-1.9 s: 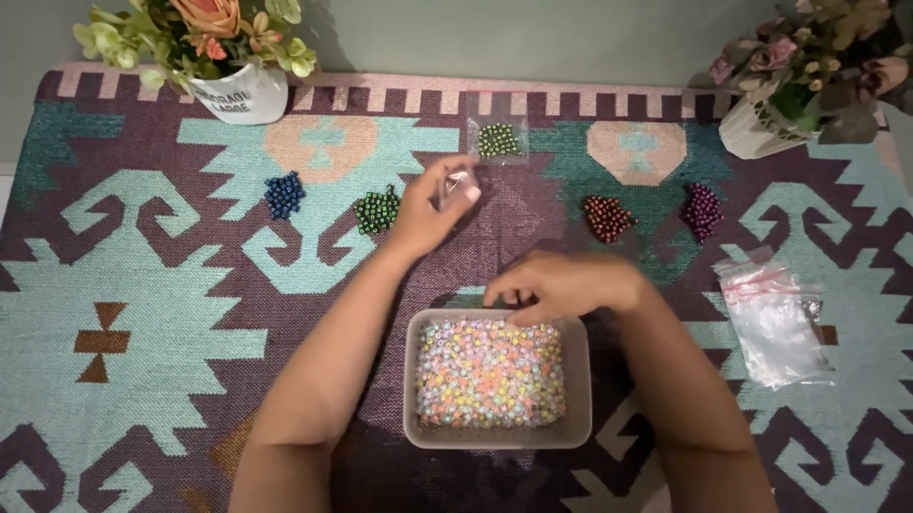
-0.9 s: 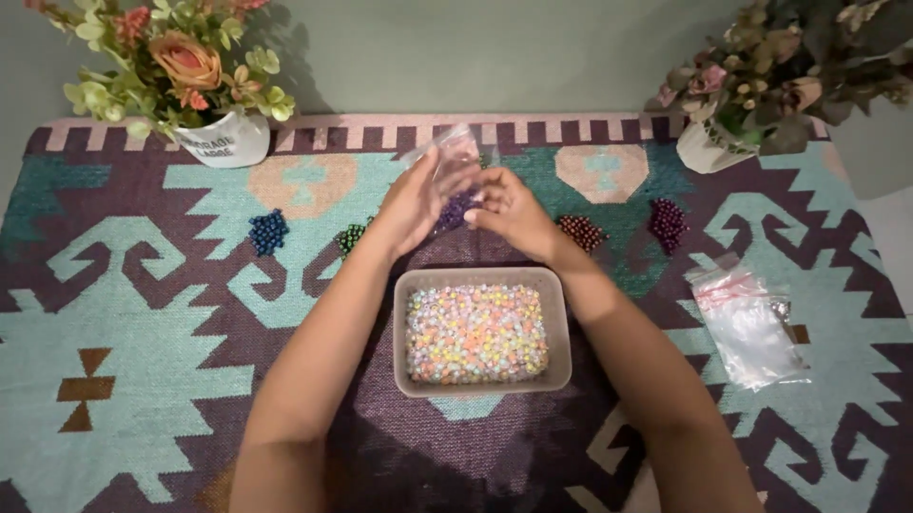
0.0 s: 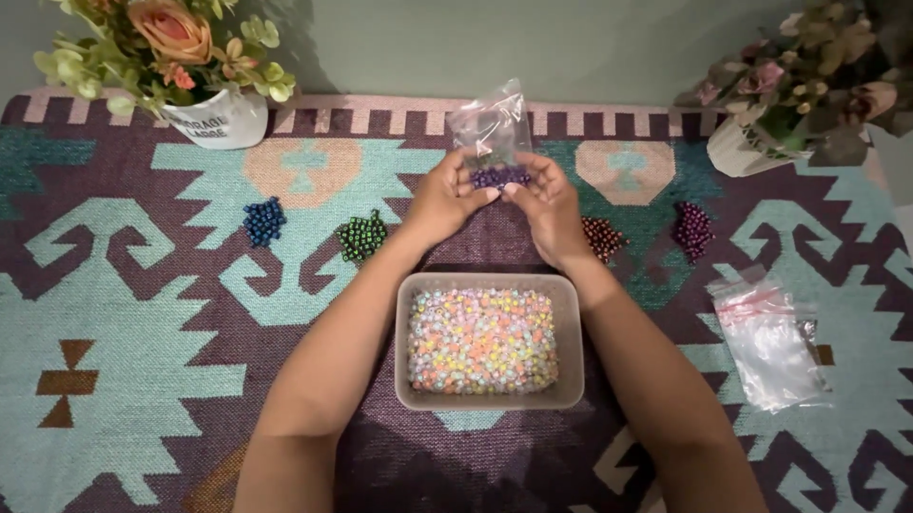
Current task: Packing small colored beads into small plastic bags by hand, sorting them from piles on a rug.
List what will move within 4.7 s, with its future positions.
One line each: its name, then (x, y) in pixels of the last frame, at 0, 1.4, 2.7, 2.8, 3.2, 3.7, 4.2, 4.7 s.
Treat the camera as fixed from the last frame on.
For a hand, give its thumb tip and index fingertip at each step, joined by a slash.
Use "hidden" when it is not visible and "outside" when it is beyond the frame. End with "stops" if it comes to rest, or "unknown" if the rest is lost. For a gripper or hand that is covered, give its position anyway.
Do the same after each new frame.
small clear bag of purple beads: (494, 145) (509, 199) (553, 142) (554, 140) (553, 138) (548, 145) stops
left hand: (495, 200)/(481, 149) (502, 187)/(513, 174) (511, 278)/(549, 265) (510, 283)/(548, 268) (508, 277)/(549, 267) (508, 278)/(549, 266) (515, 267)/(555, 249) (517, 251)/(544, 243)
right hand: (509, 188)/(519, 157) (532, 156)/(526, 151) (562, 119)/(565, 114) (554, 126)/(562, 107) (543, 164)/(594, 63) (543, 159)/(583, 58) (539, 182)/(538, 108) (544, 164)/(539, 132)

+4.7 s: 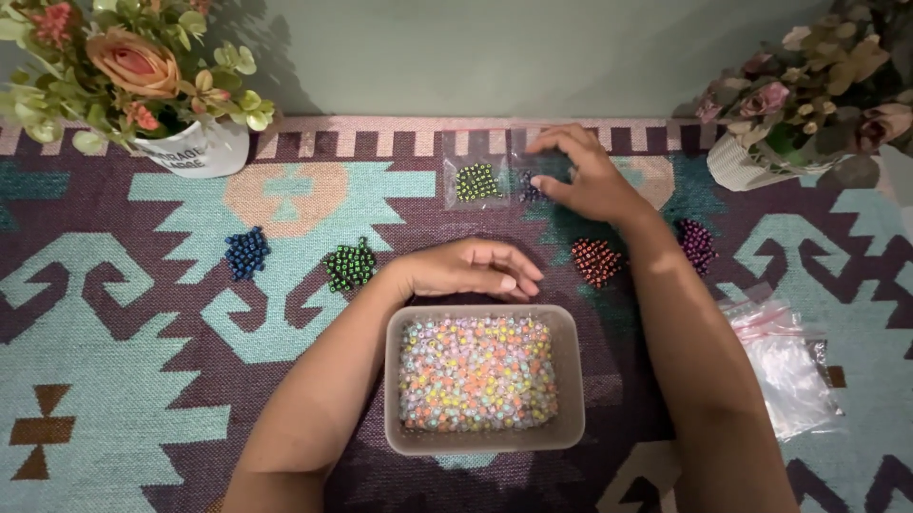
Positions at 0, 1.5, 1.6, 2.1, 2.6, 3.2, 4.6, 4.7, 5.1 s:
small clear bag of purple beads: (542, 171) (536, 171) (536, 171) (536, 171) (536, 171) (543, 177) (508, 175) stops
left hand: (514, 287)/(542, 276) (513, 282)/(540, 270) (513, 281)/(539, 268) (514, 281)/(540, 268) (512, 281)/(540, 267) (514, 263)/(534, 249) (479, 193)/(480, 179) (481, 196)/(481, 184) (480, 207)/(486, 193)
right hand: (540, 187)/(534, 154) (547, 172)/(531, 178) (545, 173)/(531, 179) (534, 183)/(532, 179) (532, 187)/(535, 182) (550, 184)/(562, 192) (533, 151)/(528, 149) (531, 158)/(529, 154) (521, 172)/(526, 159)

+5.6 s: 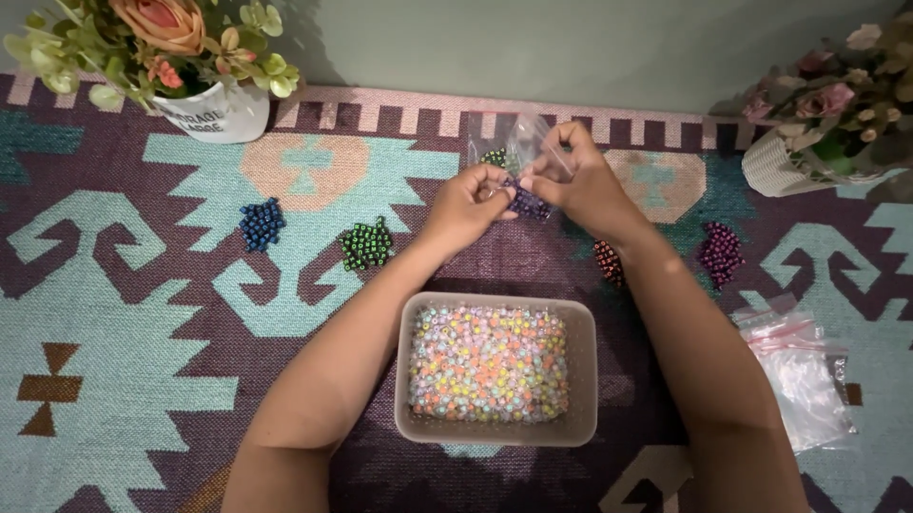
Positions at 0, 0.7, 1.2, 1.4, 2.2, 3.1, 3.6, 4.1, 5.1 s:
small clear bag of purple beads: (534, 171) (530, 170) (530, 172) (535, 171) (538, 171) (521, 173) stops
left hand: (507, 196)/(507, 186) (509, 192)/(505, 185) (510, 199)/(502, 182) (507, 186)/(510, 171) (507, 199)/(506, 166) (514, 190)/(509, 176) (512, 199)/(506, 176) (512, 205)/(500, 171) (509, 208)/(491, 167)
right hand: (530, 187)/(551, 145) (526, 196)/(542, 147) (527, 191)/(535, 151) (535, 176)/(543, 148) (544, 172)/(547, 138) (533, 193)/(522, 141) (533, 200)/(528, 149) (533, 205)/(526, 150) (528, 199)/(534, 139)

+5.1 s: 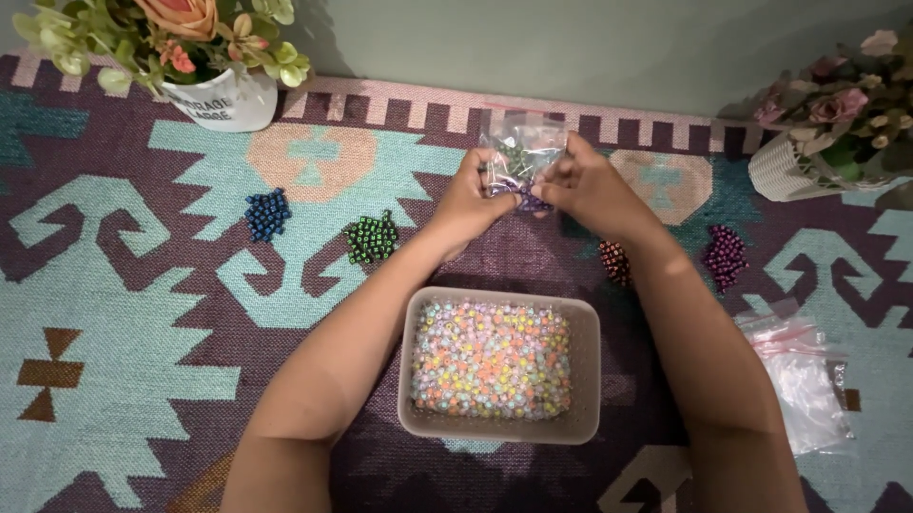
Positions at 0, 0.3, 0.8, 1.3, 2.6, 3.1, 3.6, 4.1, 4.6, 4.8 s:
small clear bag of purple beads: (524, 167) (519, 167) (518, 168) (516, 168) (514, 170) (517, 169) (563, 164) (576, 159) stops
left hand: (515, 204)/(498, 162) (513, 205)/(500, 160) (516, 208)/(503, 159) (519, 205)/(507, 157) (518, 208)/(508, 156) (520, 203)/(504, 152) (512, 209)/(510, 140) (484, 174)/(494, 136) (477, 174)/(491, 140) (484, 191)/(517, 154)
right hand: (535, 196)/(543, 136) (534, 197)/(535, 147) (534, 201)/(536, 143) (536, 203)/(537, 146) (533, 200)/(531, 145) (551, 174)/(543, 152) (592, 161)/(598, 164) (599, 140)/(601, 127) (616, 147)/(613, 121) (607, 145)/(600, 125)

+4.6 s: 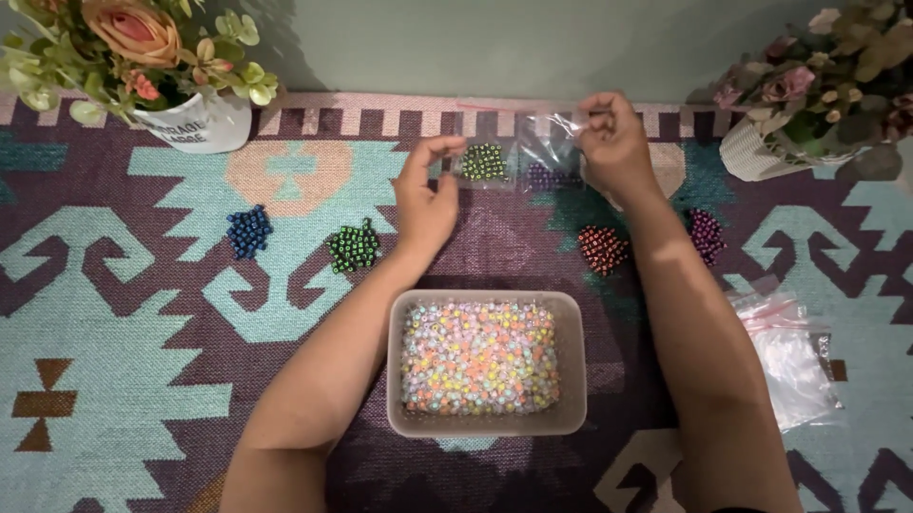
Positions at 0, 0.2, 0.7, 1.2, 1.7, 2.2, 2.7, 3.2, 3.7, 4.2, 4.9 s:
plastic tub of pastel beads: (486, 363) (486, 363) (486, 363) (486, 363) (486, 363) (486, 363) (486, 363) (494, 365) (495, 371) (502, 400) (506, 438)
empty clear zip bag: hidden hidden hidden hidden hidden hidden hidden hidden hidden (773, 371) (798, 377)
left hand: (452, 175)/(462, 141) (459, 191)/(487, 152) (482, 199)/(495, 179) (479, 196)/(491, 177) (482, 197)/(492, 174) (482, 196)/(492, 171) (432, 157)/(442, 130) (430, 316)/(444, 275) (425, 311)/(445, 292) (424, 321)/(447, 309) (425, 329)/(447, 319)
right hand: (586, 138)/(581, 113) (578, 137)/(569, 118) (581, 135)/(573, 113) (549, 150)/(542, 129) (537, 143)/(542, 116) (541, 126)/(537, 109) (625, 219)/(625, 194) (586, 329)/(569, 286) (759, 359)/(758, 330) (772, 358)/(745, 332) (812, 340)/(798, 331)

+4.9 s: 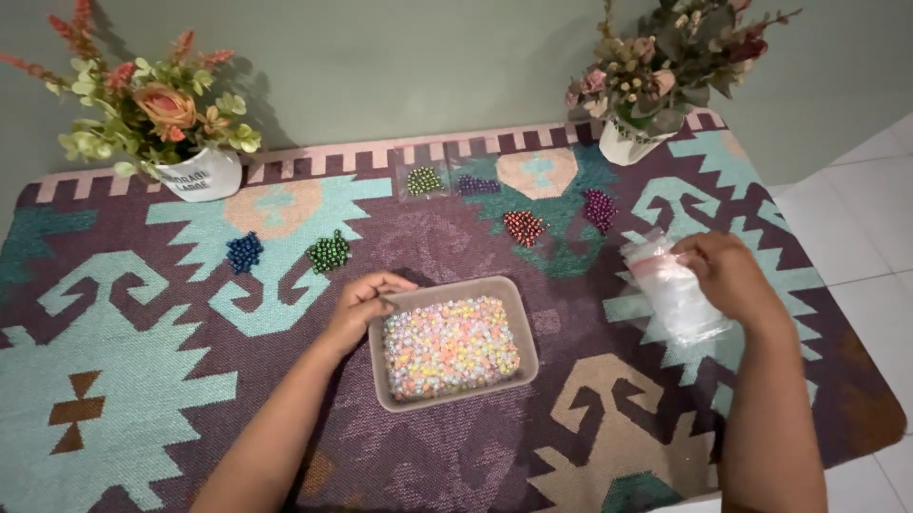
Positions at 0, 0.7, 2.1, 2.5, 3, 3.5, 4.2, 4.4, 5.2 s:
empty clear zip bag: (682, 289) (477, 237) (426, 247) (434, 250) (436, 251) (442, 249) (449, 263) (449, 253) (461, 241)
left hand: (391, 303)/(407, 290) (457, 249)/(441, 184) (450, 273)/(461, 217) (446, 273)/(469, 203) (453, 278)/(467, 209) (459, 276)/(467, 219) (468, 292)/(479, 235) (464, 286)/(472, 222) (493, 256)/(489, 192)
right hand: (680, 257)/(674, 256) (490, 198)/(501, 195) (434, 254)/(432, 252) (440, 263)/(438, 266) (447, 268)/(433, 259) (447, 269)/(424, 250) (453, 310)/(444, 283) (453, 279)/(428, 251) (525, 246)/(538, 200)

